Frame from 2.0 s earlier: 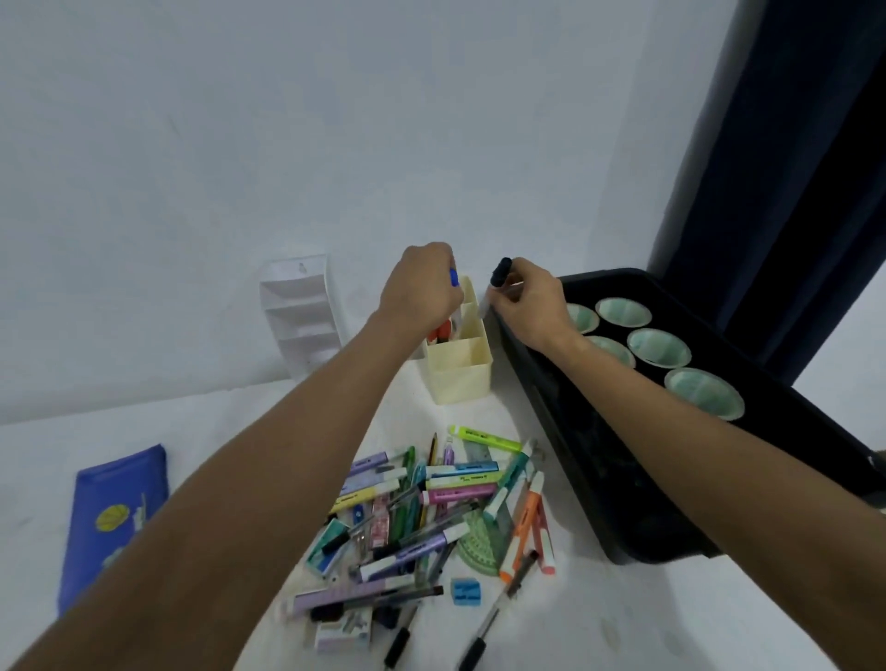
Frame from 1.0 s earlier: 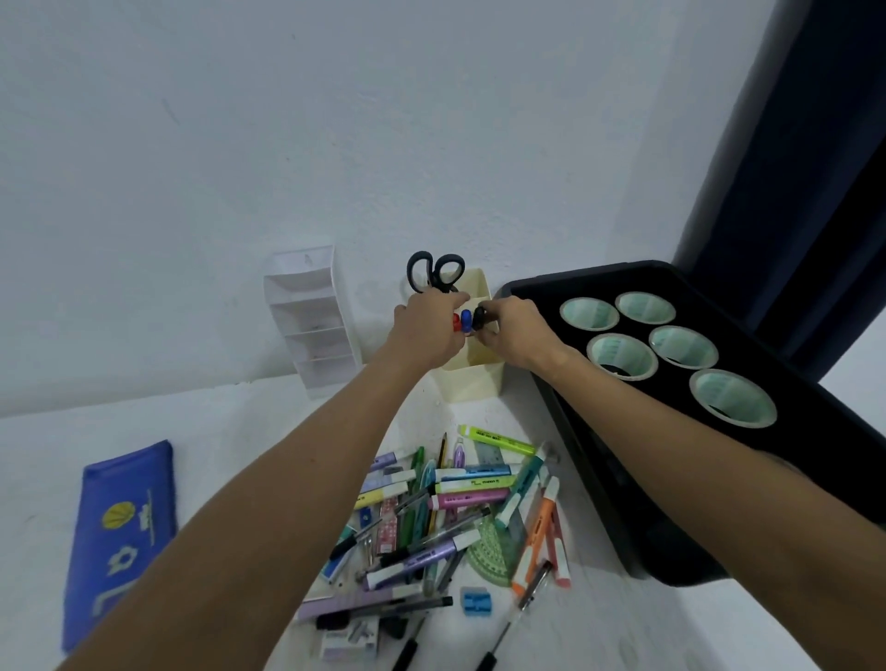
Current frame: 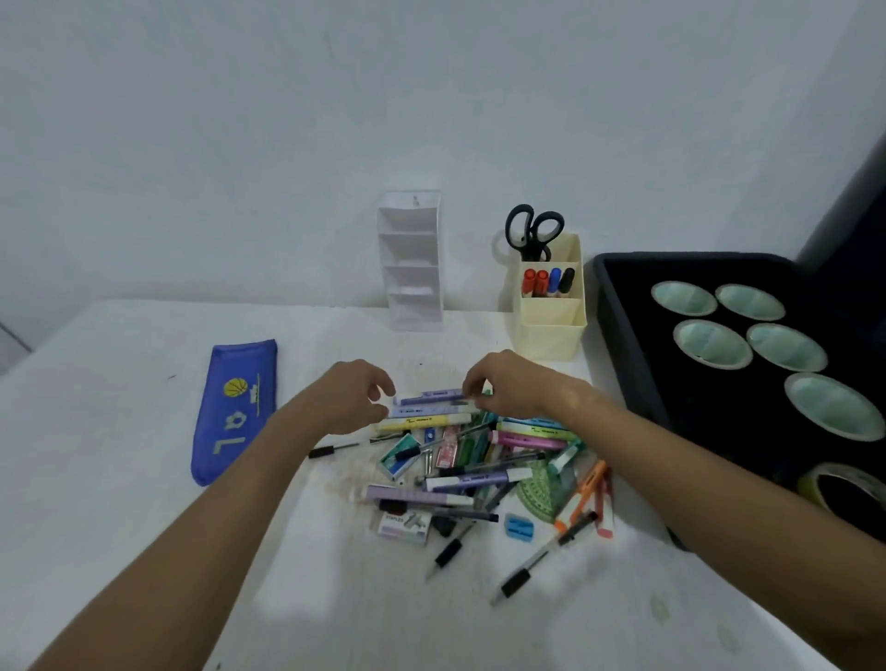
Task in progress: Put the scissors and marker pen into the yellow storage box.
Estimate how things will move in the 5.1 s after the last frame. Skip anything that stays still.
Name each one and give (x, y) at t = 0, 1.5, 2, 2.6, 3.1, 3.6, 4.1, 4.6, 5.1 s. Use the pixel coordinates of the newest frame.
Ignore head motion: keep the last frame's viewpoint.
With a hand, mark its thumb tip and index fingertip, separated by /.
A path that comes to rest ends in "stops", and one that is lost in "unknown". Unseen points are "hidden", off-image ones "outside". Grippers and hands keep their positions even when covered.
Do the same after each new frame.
clear pen with black grip: (426, 447) (426, 447) (463, 422) (443, 341) (541, 288) (525, 303) (524, 313) stops
clear pen with black grip: (478, 468) (478, 468) (481, 457) (481, 375) (573, 308) (558, 312) (536, 314) stops
clear pen with black grip: (438, 512) (438, 512) (438, 512) (438, 512) (438, 512) (438, 512) (438, 512) (461, 511) (464, 485)
left hand: (385, 410)/(392, 393) (446, 396)/(448, 383) (448, 422)/(455, 426) (458, 316)/(459, 294) (548, 278)/(547, 273) (535, 307)/(534, 296) (497, 336)/(501, 311) (448, 520)/(450, 510) (461, 486)/(477, 469)
right hand: (475, 394)/(464, 390) (488, 387)/(484, 376) (496, 459)/(498, 460) (504, 384)/(505, 385) (580, 308)/(582, 301) (549, 321)/(550, 321) (539, 350)/(537, 341) (497, 528)/(490, 519) (495, 517)/(488, 496)

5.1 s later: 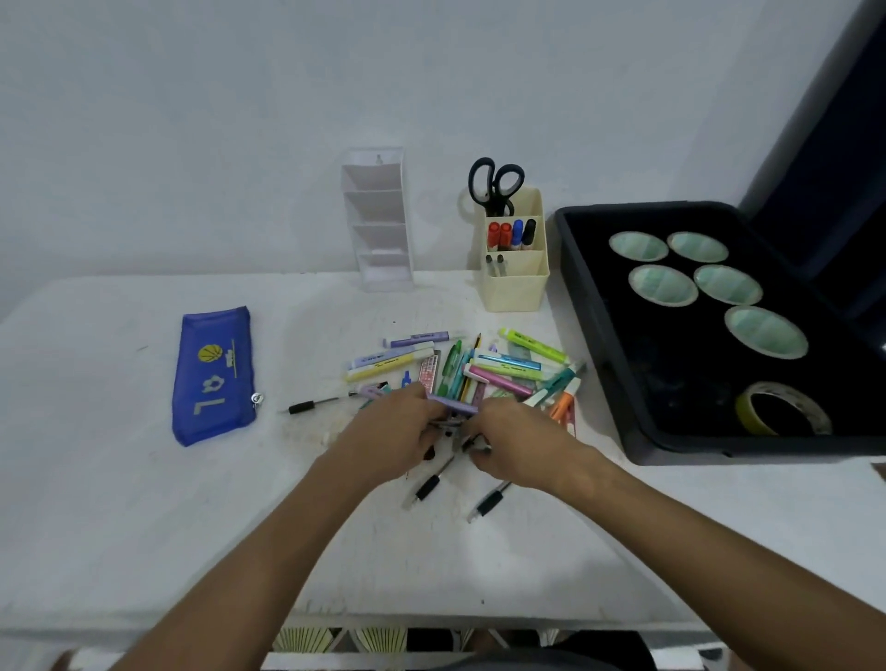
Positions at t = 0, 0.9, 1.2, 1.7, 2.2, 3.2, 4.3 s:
clear pen with black grip: (440, 425) (465, 262) (529, 211) (516, 249) (513, 254) (509, 263) (509, 263)
clear pen with black grip: (446, 465) (499, 312) (564, 208) (539, 248) (518, 261) stops
clear pen with black grip: (325, 401) (325, 401) (325, 401) (325, 401) (325, 401) (331, 382) (504, 126)
clear pen with black grip: (498, 493) (498, 493) (498, 493) (498, 493) (498, 493) (505, 488) (553, 237)
left hand: (437, 423)/(451, 409) (467, 275)/(480, 242) (533, 199)/(537, 185) (528, 254)/(525, 245) (503, 271)/(509, 236) (335, 392)/(335, 379) (493, 176)/(497, 188)
right hand: (469, 448)/(463, 432) (513, 292)/(514, 274) (575, 202)/(576, 185) (538, 254)/(529, 240) (528, 269)/(525, 242) (510, 496)/(489, 472) (567, 229)/(567, 227)

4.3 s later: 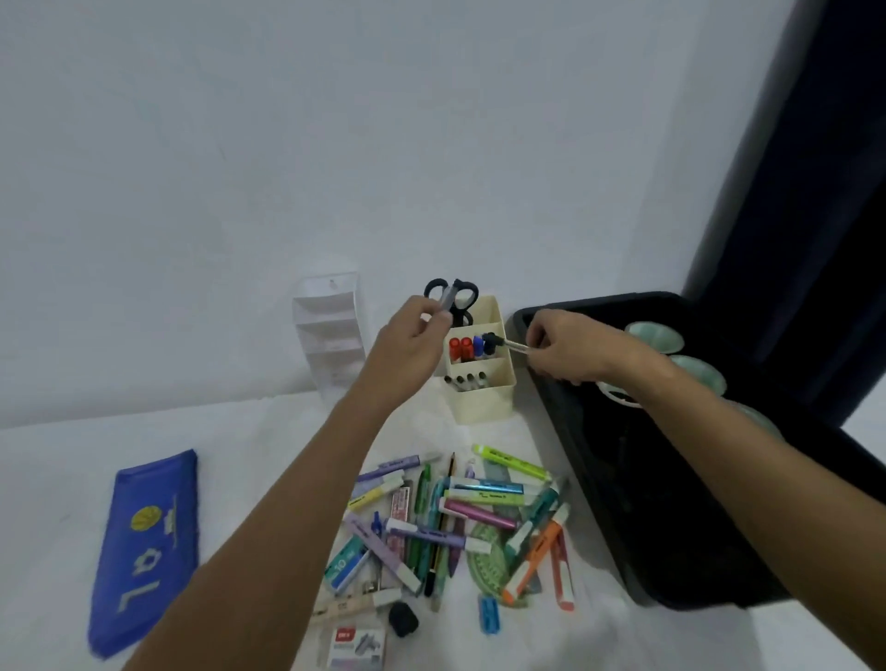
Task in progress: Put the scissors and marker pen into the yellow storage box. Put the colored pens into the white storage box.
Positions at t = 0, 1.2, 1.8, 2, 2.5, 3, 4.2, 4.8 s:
clear pen with black grip: (447, 299) (490, 360) (465, 382) (460, 381) (469, 377) (470, 377) (506, 375) (506, 375)
clear pen with black grip: (515, 346) (522, 354) (503, 372) (496, 376) (500, 373) (501, 375) (514, 375) (514, 375)
pale periwinkle highlighter: (374, 483) hidden hidden hidden hidden hidden (357, 490) (355, 473)
pastel violet highlighter: (395, 465) hidden hidden hidden hidden hidden (389, 467) (395, 441)
left hand: (446, 311)/(452, 321) (501, 364)/(495, 361) (474, 387)/(468, 344) (466, 388)/(466, 371) (477, 392)/(470, 361) (481, 382)/(481, 367) (344, 488)/(347, 481) (343, 489)/(346, 475)
right hand: (528, 352)/(528, 349) (526, 362)/(516, 351) (503, 394)/(495, 359) (487, 391)/(483, 366) (499, 398)/(490, 360) (489, 391)/(482, 371) (427, 450)/(413, 434) (416, 428)/(413, 426)

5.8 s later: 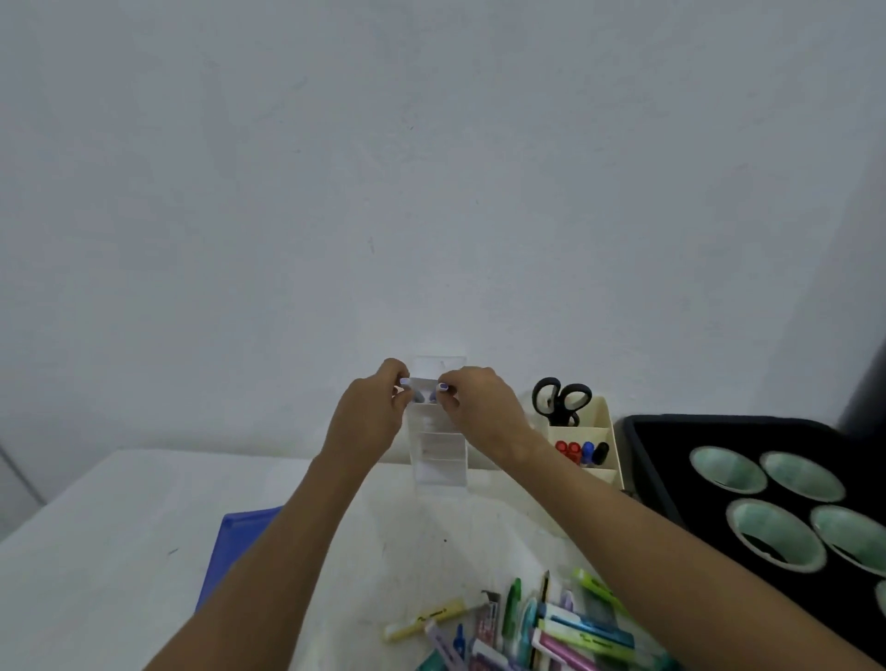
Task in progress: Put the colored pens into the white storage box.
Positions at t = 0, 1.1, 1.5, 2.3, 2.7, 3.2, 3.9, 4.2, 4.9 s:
pastel violet highlighter: (440, 389) (421, 402) stops
pastel yellow highlighter: (435, 616) (435, 616) (422, 624) (424, 590) (434, 385) (435, 390) (430, 397) stops
pastel lilac highlighter: (443, 646) (443, 646) (459, 668) (478, 628) (487, 397) (458, 388) (441, 396) stops
purple highlighter with white cap: (496, 659) (496, 659) (496, 659) (496, 659) (496, 659) (496, 659) (496, 659) (496, 659) outside
left hand: (408, 386)/(405, 382) (424, 509)/(426, 488) (457, 599)/(458, 582) (452, 573)/(453, 555) (420, 370)/(426, 377) (426, 384)/(426, 386) (427, 406)/(435, 390) (426, 415)/(427, 383) (543, 664)/(546, 646)
right hand: (447, 387)/(451, 403) (465, 511)/(457, 505) outside (504, 625)/(517, 612) (504, 382)/(505, 389) (463, 385)/(460, 393) (456, 403)/(433, 403) (458, 414)/(443, 397) (596, 666)/(596, 655)

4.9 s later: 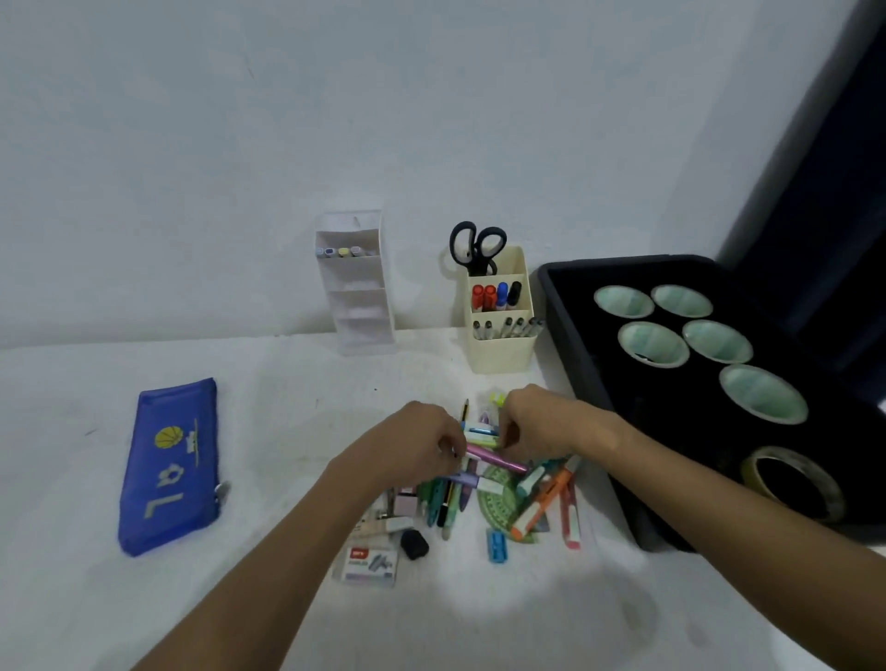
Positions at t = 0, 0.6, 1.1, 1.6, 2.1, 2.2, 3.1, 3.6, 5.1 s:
purple highlighter with white cap: (465, 479) (445, 433) (326, 284) (325, 274) (329, 285) stops
pink highlighter: (491, 458) (474, 410) (380, 294) (356, 276) (348, 285) stops
light green highlighter: (480, 439) (480, 439) (480, 439) (480, 439) (480, 439) (480, 439) (480, 439) (480, 439) (438, 407)
blue highlighter: (482, 429) (482, 429) (482, 429) (482, 429) (482, 429) (482, 429) (482, 429) (482, 429) (479, 391)
left hand: (461, 459)/(465, 448) (446, 432)/(440, 429) (332, 264)/(320, 257) (330, 271)/(325, 270) (325, 284)/(326, 289) (324, 284)/(327, 291) (353, 317)/(353, 297) (482, 404)/(486, 391) (437, 410)/(445, 387)
right hand: (505, 455)/(506, 449) (493, 437)/(499, 435) (402, 288)/(407, 300) (360, 266)/(356, 271) (352, 280)/(353, 291) (353, 282)/(354, 298) (390, 329)/(386, 310) (531, 413)/(523, 405) (496, 405)/(498, 402)

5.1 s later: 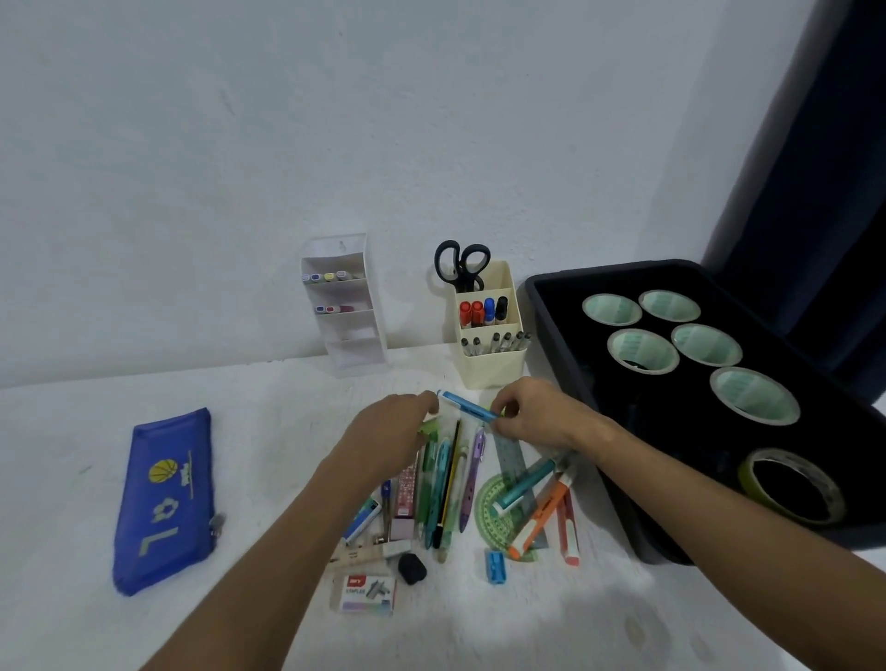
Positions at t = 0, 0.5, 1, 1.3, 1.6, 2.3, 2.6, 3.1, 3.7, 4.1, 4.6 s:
light green highlighter: (429, 426) (337, 287) (311, 267) (334, 289) (341, 300) (343, 307) stops
blue highlighter: (469, 407) (401, 317) (368, 300) (365, 299) (366, 302) (359, 306) stops
teal highlighter: (527, 483) (527, 483) (527, 483) (527, 483) (527, 483) (527, 483) (527, 483) (527, 483) (518, 468) (438, 438) (419, 425)
neon yellow highlighter: (510, 421) (510, 421) (510, 421) (510, 421) (510, 421) (510, 421) (510, 421) (510, 421) (511, 422) (503, 423) (454, 400)
left hand: (429, 429)/(436, 404) (339, 291)/(341, 286) (316, 268)/(314, 268) (334, 286)/(339, 282) (344, 299)/(356, 288) (340, 314)/(345, 301) (339, 319)/(342, 301) (445, 417)/(446, 403) (502, 483)/(493, 487) (431, 448)/(424, 439) (411, 432)/(406, 431)
right hand: (487, 421)/(489, 417) (421, 315)/(416, 313) (380, 294)/(383, 302) (372, 293)/(374, 297) (370, 300)/(362, 301) (366, 309)/(361, 309) (365, 314)/(362, 309) (521, 399)/(507, 394) (546, 413)/(531, 407) (535, 421)/(526, 416) (479, 396)/(479, 409)

